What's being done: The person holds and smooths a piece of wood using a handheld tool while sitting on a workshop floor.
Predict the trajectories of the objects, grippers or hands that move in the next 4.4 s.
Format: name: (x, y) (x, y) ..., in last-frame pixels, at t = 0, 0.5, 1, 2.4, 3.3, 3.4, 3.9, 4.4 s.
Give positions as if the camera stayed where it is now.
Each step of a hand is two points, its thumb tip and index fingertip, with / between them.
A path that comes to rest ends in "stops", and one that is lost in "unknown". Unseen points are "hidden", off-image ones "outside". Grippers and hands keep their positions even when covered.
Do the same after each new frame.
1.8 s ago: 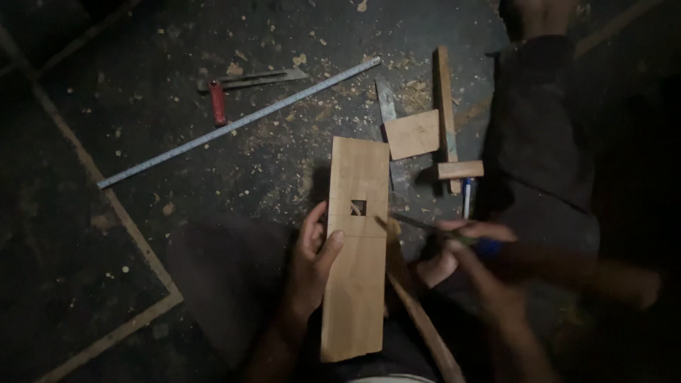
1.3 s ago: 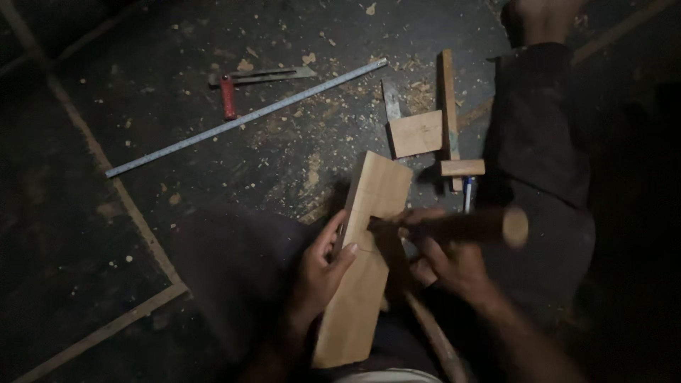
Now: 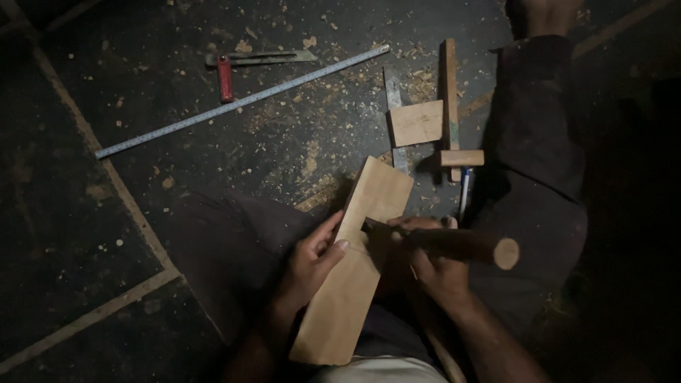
wooden plank with square hole: (353, 261) (352, 257) (350, 248) (340, 242) (336, 231) (343, 225) (375, 218) (375, 219)
chisel with blue collar and green blade: (436, 240) (501, 226) (470, 217) (395, 152) (418, 152) stops
left hand: (344, 244)/(340, 215) (344, 247)/(341, 214) (336, 241)/(336, 209) (313, 224)/(315, 213) (311, 221)/(306, 203) (318, 222)/(311, 202) (395, 254)/(366, 205) (392, 258)/(363, 209)
right hand: (406, 239)/(404, 229) (427, 229)/(435, 215) (414, 230)/(416, 218) (387, 188)/(371, 190) (386, 202)/(367, 185) (380, 206)/(366, 178) (374, 205)/(353, 196) (369, 201)/(340, 202)

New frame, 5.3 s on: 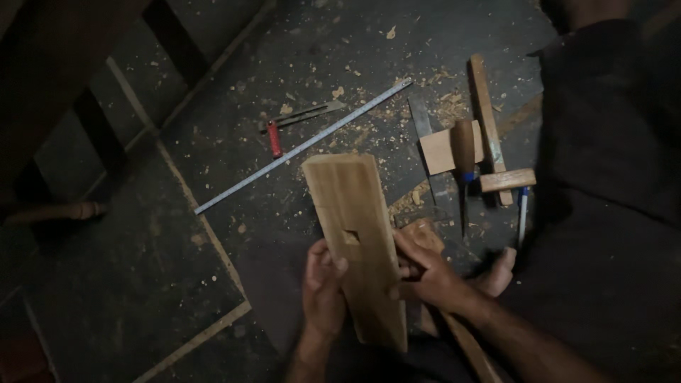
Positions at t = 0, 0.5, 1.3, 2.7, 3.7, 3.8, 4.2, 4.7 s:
wooden plank with square hole: (358, 248) (359, 264) (363, 267) (373, 245) (420, 216) (410, 206) (384, 227) (377, 220)
left hand: (342, 262)/(336, 239) (346, 261)/(353, 242) (345, 259)/(356, 249) (378, 278)/(364, 250) (400, 270)/(386, 229) (398, 260)/(381, 221) (381, 245)/(378, 215) (377, 244)/(372, 211)
right hand: (392, 293)/(387, 226) (386, 305)/(373, 244) (384, 298)/(370, 246) (406, 258)/(388, 235) (416, 242)/(408, 222) (421, 232)/(415, 216) (407, 231)/(400, 210) (417, 230)/(415, 211)

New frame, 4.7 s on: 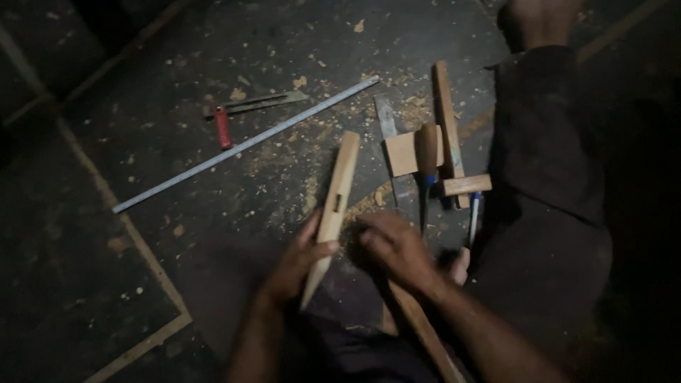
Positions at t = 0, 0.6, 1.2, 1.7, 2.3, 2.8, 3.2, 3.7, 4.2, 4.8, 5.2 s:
wooden plank with square hole: (333, 218) (328, 158) (337, 167) (334, 167) (334, 168) (334, 170) (338, 168) (332, 169) (342, 168) (347, 167) (345, 162)
chisel with blue collar and green blade: (429, 178) (445, 167) (481, 202) (411, 154) (399, 127) (389, 126) (401, 130) (393, 128) (483, 124) (435, 141) (456, 156)
small wooden block: (410, 152) (410, 152) (410, 152) (410, 152) (410, 152) (410, 152) (410, 152) (410, 152) (431, 141) (436, 140) (436, 140)
left hand: (335, 245)/(325, 208) (321, 189)/(326, 161) (321, 187)/(324, 165) (319, 183)/(325, 170) (325, 188)/(326, 169) (325, 188)/(325, 166) (325, 187)/(324, 167) (325, 192)/(330, 173) (326, 191)/(331, 165) (336, 192)/(333, 164) (347, 184)/(334, 141)
right hand: (373, 228)/(370, 209) (436, 196)/(457, 165) (442, 188)/(460, 163) (379, 166)/(384, 160) (376, 133)/(377, 135) (370, 133)/(375, 129) (376, 140)/(381, 136) (371, 141)/(367, 150) (459, 135)/(463, 151) (426, 165)/(440, 135) (453, 202)/(464, 169)

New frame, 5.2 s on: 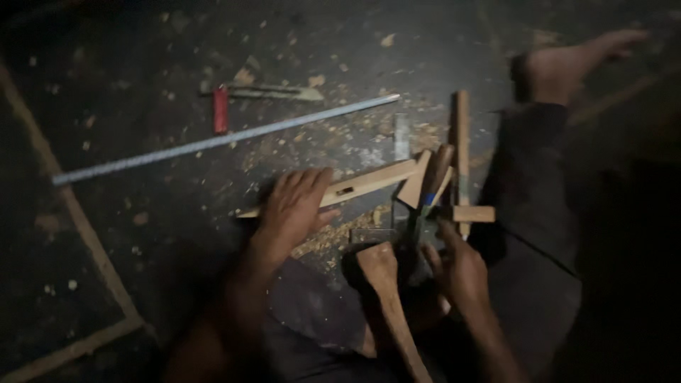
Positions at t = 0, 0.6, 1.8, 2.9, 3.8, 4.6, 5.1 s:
wooden plank with square hole: (334, 193) (316, 179) hidden (227, 243) stops
chisel with worn round wooden handle: hidden hidden (497, 246) (262, 176) (294, 181) (305, 201) (321, 207)
wooden club mallet: (393, 311) (393, 311) (393, 311) (405, 322) stops
left hand: (332, 215)/(328, 170) (331, 193)/(323, 174) (351, 240)/(345, 194) (290, 166)/(287, 179) (327, 178)/(310, 182) (339, 193)/(311, 187) (351, 204)/(326, 196)
right hand: (430, 248)/(443, 219) (557, 335)/(563, 328) (394, 312)/(397, 275) (401, 348)/(403, 308) (399, 354)/(403, 311) (397, 357)/(409, 311) (396, 349)/(402, 309)

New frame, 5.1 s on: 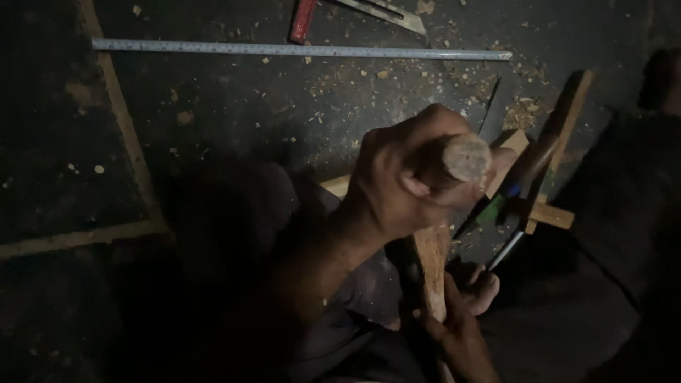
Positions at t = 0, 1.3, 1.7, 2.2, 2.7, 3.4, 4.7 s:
wooden club mallet: (434, 285) (621, 315) (609, 306) (620, 361) (606, 375) (632, 341) (580, 319)
left hand: (498, 173)/(468, 153) (501, 196)/(486, 169) (494, 193)/(486, 158) (511, 175)/(508, 125) (502, 207)/(510, 144) (502, 201)/(514, 188) (514, 230)/(507, 203)
right hand: (422, 310)/(434, 272) (605, 375)/outside (598, 368)/outside (587, 370)/outside (572, 373)/outside outside (576, 373)/(658, 365)

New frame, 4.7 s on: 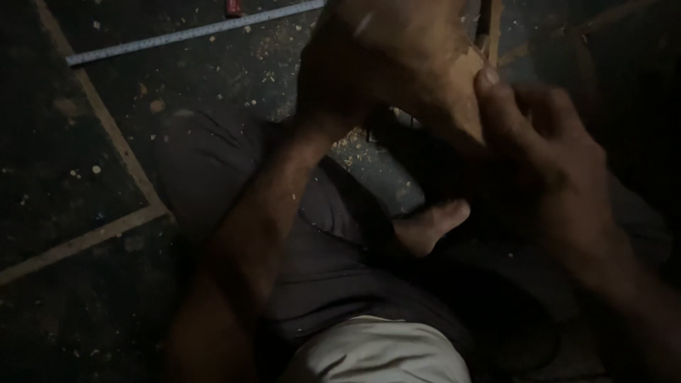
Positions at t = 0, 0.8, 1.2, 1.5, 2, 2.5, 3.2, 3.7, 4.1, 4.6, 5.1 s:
chisel with worn round wooden handle: hidden (352, 26) (348, 28) (348, 27) (360, 41) (349, 57) (337, 64) (329, 68) (302, 66) (257, 64) (297, 54)
wooden club mallet: (442, 85) (485, 162) (478, 162) (478, 163) (532, 117) (508, 86) (370, 68) (395, 47) (368, 67) (454, 57) (475, 68)
left hand: (396, 63)/(377, 36) (389, 32)/(375, 6) (389, 30)/(376, 9) (386, 32)/(375, 8) (393, 37)/(375, 28) (386, 54)/(369, 54) (364, 62)/(354, 58) (360, 72)/(358, 67) (370, 67)/(360, 66) (311, 47)/(294, 58) (343, 43)/(318, 57)
right hand: (480, 159)/(489, 80) (489, 210)/(475, 178) (488, 215)/(467, 187) (485, 213)/(465, 187) (523, 211)/(517, 189) (501, 198)/(555, 98) (443, 192)/(457, 97) (452, 194)/(486, 94) (428, 194)/(444, 104) (474, 202)/(515, 111) (485, 205)/(532, 112)

